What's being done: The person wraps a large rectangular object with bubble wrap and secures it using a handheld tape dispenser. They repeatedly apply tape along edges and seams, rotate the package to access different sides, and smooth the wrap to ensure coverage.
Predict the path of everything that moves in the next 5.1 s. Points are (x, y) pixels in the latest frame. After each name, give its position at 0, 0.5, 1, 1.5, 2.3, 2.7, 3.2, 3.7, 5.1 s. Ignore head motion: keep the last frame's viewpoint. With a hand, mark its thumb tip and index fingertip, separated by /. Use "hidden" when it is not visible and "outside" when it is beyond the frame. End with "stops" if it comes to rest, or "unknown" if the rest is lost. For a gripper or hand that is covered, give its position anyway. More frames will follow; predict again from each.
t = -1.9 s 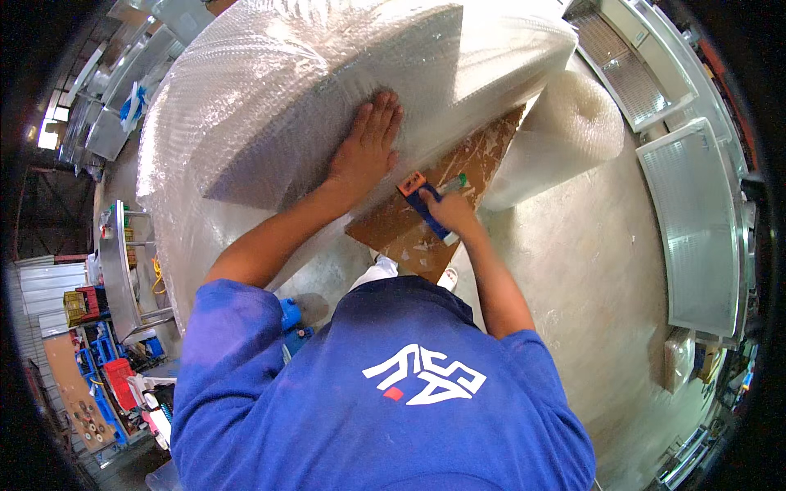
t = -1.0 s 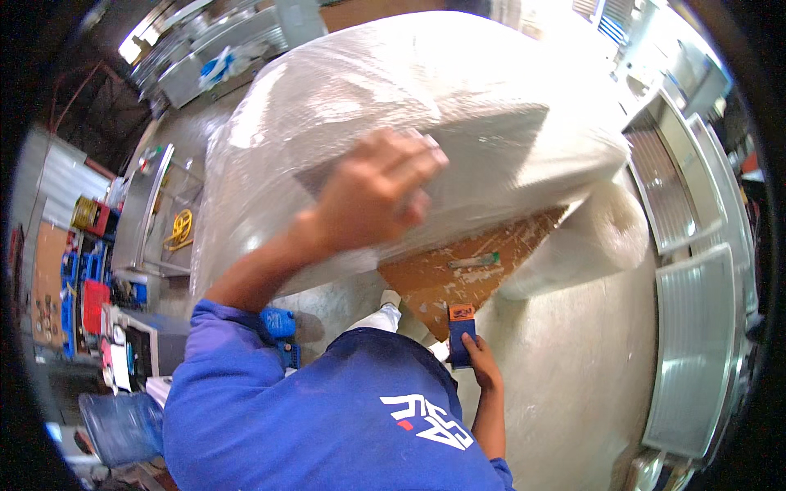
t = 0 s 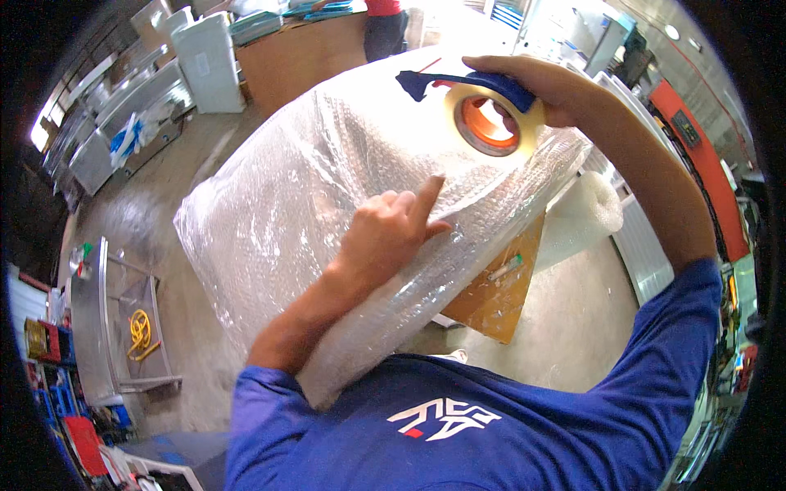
blue and orange tape dispenser: (486, 110) (434, 105) (446, 111) (453, 110) (502, 140) (543, 191) (561, 229) (550, 247) (488, 254)
left hand: (450, 232)/(428, 190) (433, 234)/(441, 205) (439, 238)/(448, 207) (446, 238)/(453, 211) (436, 235)/(445, 214) (434, 229)/(437, 210) (424, 230)/(430, 215) (446, 256)/(428, 205) (451, 229)/(466, 184)
right hand: (468, 62)/(474, 99) (396, 68)/(417, 93) (414, 77)/(436, 105) (409, 82)/(445, 100) (462, 134)/(472, 114) (514, 188)/(513, 152) (551, 229)/(543, 181) (556, 267)/(546, 206) (488, 280)/(503, 229)

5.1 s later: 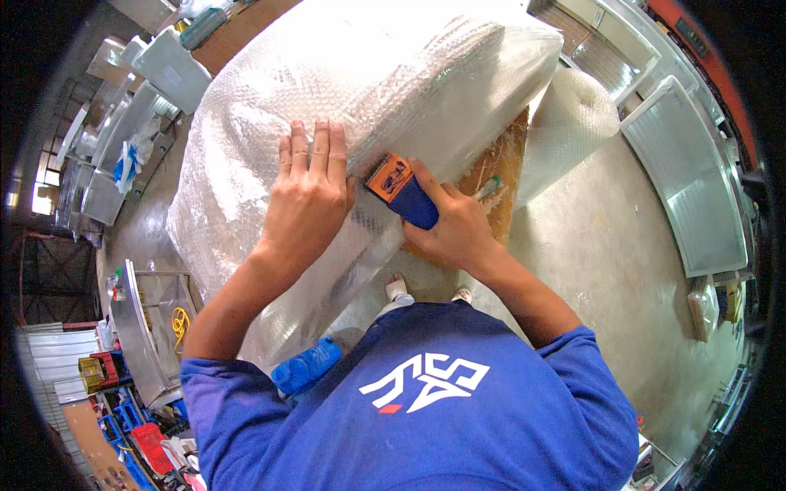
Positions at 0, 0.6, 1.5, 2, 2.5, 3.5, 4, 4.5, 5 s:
blue and orange tape dispenser: (405, 193) (417, 221) (461, 286) (555, 232) (642, 185) outside (519, 19) (538, 46) (529, 51)
left hand: (341, 178)/(336, 127) (389, 243)/(400, 185) (384, 237)/(409, 208) outside (481, 40)/(458, 8) (342, 8)/outside (340, 6)/outside (469, 55)/outside (470, 71)/outside
right hand: (415, 222)/(416, 161) (413, 243)/(425, 188) (467, 299)/(458, 270) (559, 245)/(549, 199) (642, 202)/(635, 152) outside (497, 18)/(494, 5) (523, 40)/(515, 18) (515, 46)/(505, 27)

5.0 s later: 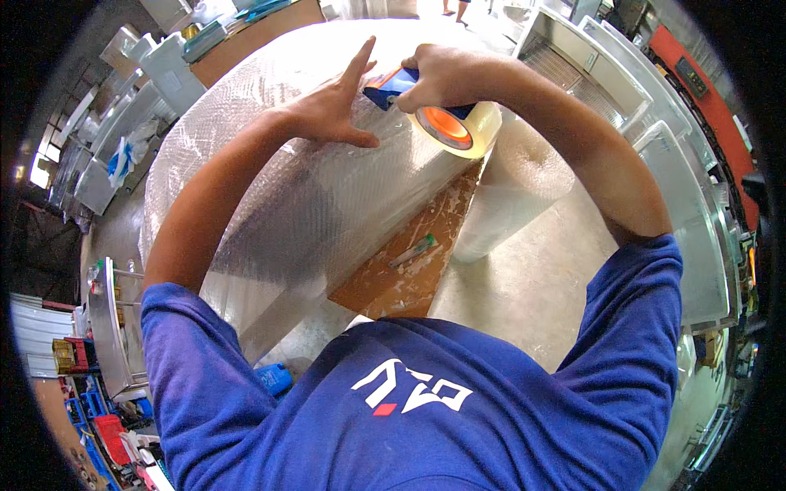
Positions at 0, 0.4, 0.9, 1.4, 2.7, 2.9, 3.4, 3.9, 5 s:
blue and orange tape dispenser: (436, 110) (459, 145) (441, 172) (409, 159) (409, 191) (412, 204) (418, 212) (441, 288) (442, 319)
left hand: (372, 138)/(373, 42) (394, 126)/(390, 69) (381, 104)/(385, 82) (374, 102)/(399, 78) (364, 146)/(390, 117) (374, 152)/(398, 118) (385, 205)/(411, 173) (381, 222)/(398, 205) (191, 306)/(183, 287)
right hand: (410, 109)/(418, 83) (453, 152)/(447, 103) (445, 197)/(454, 143) (413, 184)/(425, 135) (413, 217)/(425, 172) (417, 229)/(426, 188) (427, 231)/(428, 197) (443, 299)/(436, 282) (443, 321)/(440, 291)

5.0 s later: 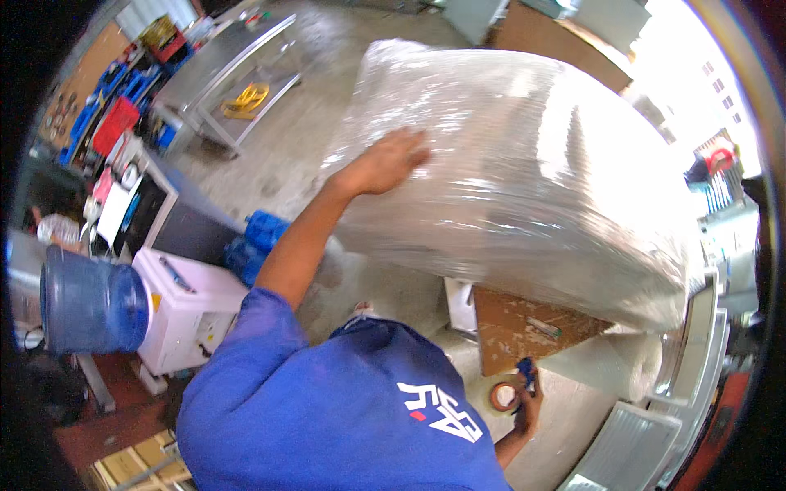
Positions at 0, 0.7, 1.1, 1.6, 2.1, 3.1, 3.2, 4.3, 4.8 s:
blue and orange tape dispenser: (513, 387) (497, 330) (446, 329) (373, 323) (268, 154) (281, 57) (289, 78) (122, 157) (118, 211)
bubble wrap sheet covering a large object: (516, 178) (516, 178) (498, 237) (480, 230) (494, 219) (517, 212) (521, 213) (490, 176) (490, 176)
left hand: (421, 161)/(424, 136) (360, 168)/(361, 147) (380, 99)/(383, 113) (373, 88)/(380, 97) (346, 163)/(361, 192) (399, 74)/(408, 90) (404, 71)/(412, 88) (337, 158)/(335, 165) (359, 161)/(357, 170)
right hand: (517, 390)/(531, 370) (526, 351)/(537, 344) (479, 386)/(495, 386) (383, 403)/(398, 423) (260, 251)/(261, 280) (293, 171)/(345, 210) (306, 180)/(353, 218) (148, 207)/(129, 224) (121, 226)/(113, 236)

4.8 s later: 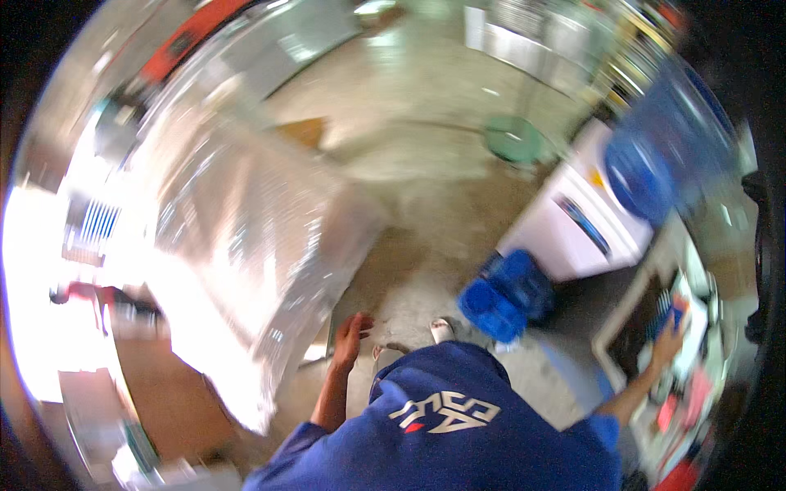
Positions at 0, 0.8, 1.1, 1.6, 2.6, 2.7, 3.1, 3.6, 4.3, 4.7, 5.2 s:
blue and orange tape dispenser: (674, 317) (666, 332) stops
bubble wrap sheet covering a large object: (252, 245) (256, 251) (248, 259) (248, 262) (257, 259) (256, 259) (257, 264) (252, 262) (244, 265) (253, 259) (257, 253)
left hand: (357, 316)/(367, 316) (258, 394)/(263, 376) (263, 407)/(268, 387) (262, 420)/(263, 396) (272, 401)/(276, 383) (274, 397)/(278, 381) (267, 405)/(271, 389) (256, 414)/(258, 397) (257, 423)/(256, 403) (268, 412)/(267, 392) (268, 402)/(272, 388)
right hand: (673, 313)/(683, 302) (364, 214)/(366, 226) (379, 229)/(387, 239) (389, 227)/(394, 240) (351, 210)/(359, 197) (357, 223)/(367, 213) (368, 224)/(376, 217) (383, 223)/(389, 232) (381, 214)/(392, 223) (382, 216)/(382, 226) (374, 246)/(382, 247)

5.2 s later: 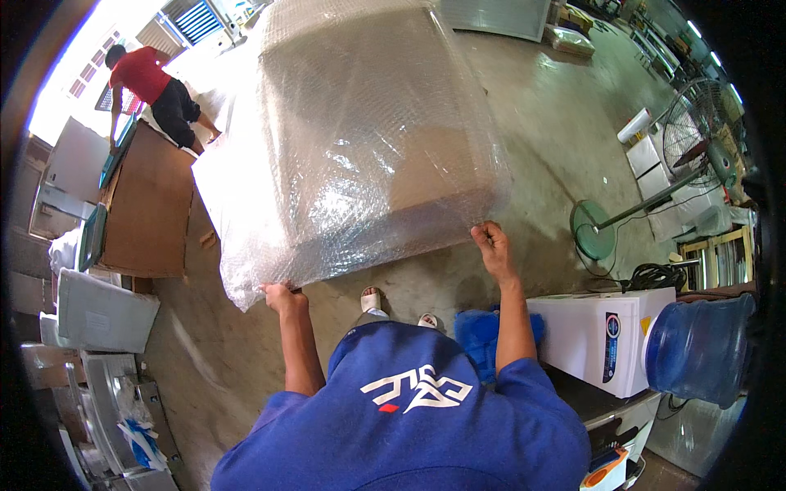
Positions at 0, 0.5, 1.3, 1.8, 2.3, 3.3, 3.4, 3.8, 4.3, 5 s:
blue and orange tape dispenser: (603, 469) (603, 469) (603, 469) (603, 469) (603, 469) (610, 454) (608, 457) outside (473, 231) (466, 218)
bubble wrap sheet covering a large object: (356, 147) (356, 144) (360, 161) (365, 151) (373, 132) (401, 135) (390, 130) (406, 107) (394, 82) (404, 83)
left hand: (258, 281)/(270, 270) (260, 271)/(278, 266) (322, 250)/(317, 229) (319, 252)/(316, 232) (453, 211)/(487, 205) (431, 193)/(484, 182) (435, 196)/(487, 183) (448, 207)/(488, 193) (464, 217)/(483, 212) (463, 226)/(486, 220)
right hand: (474, 231)/(474, 236) (466, 223)/(470, 222) (463, 217)/(466, 217) (457, 213)/(475, 221) (451, 208)/(462, 218) (605, 445)/(613, 459) (602, 451)/(613, 462) outside (461, 256)/(488, 248) (456, 216)/(462, 252)

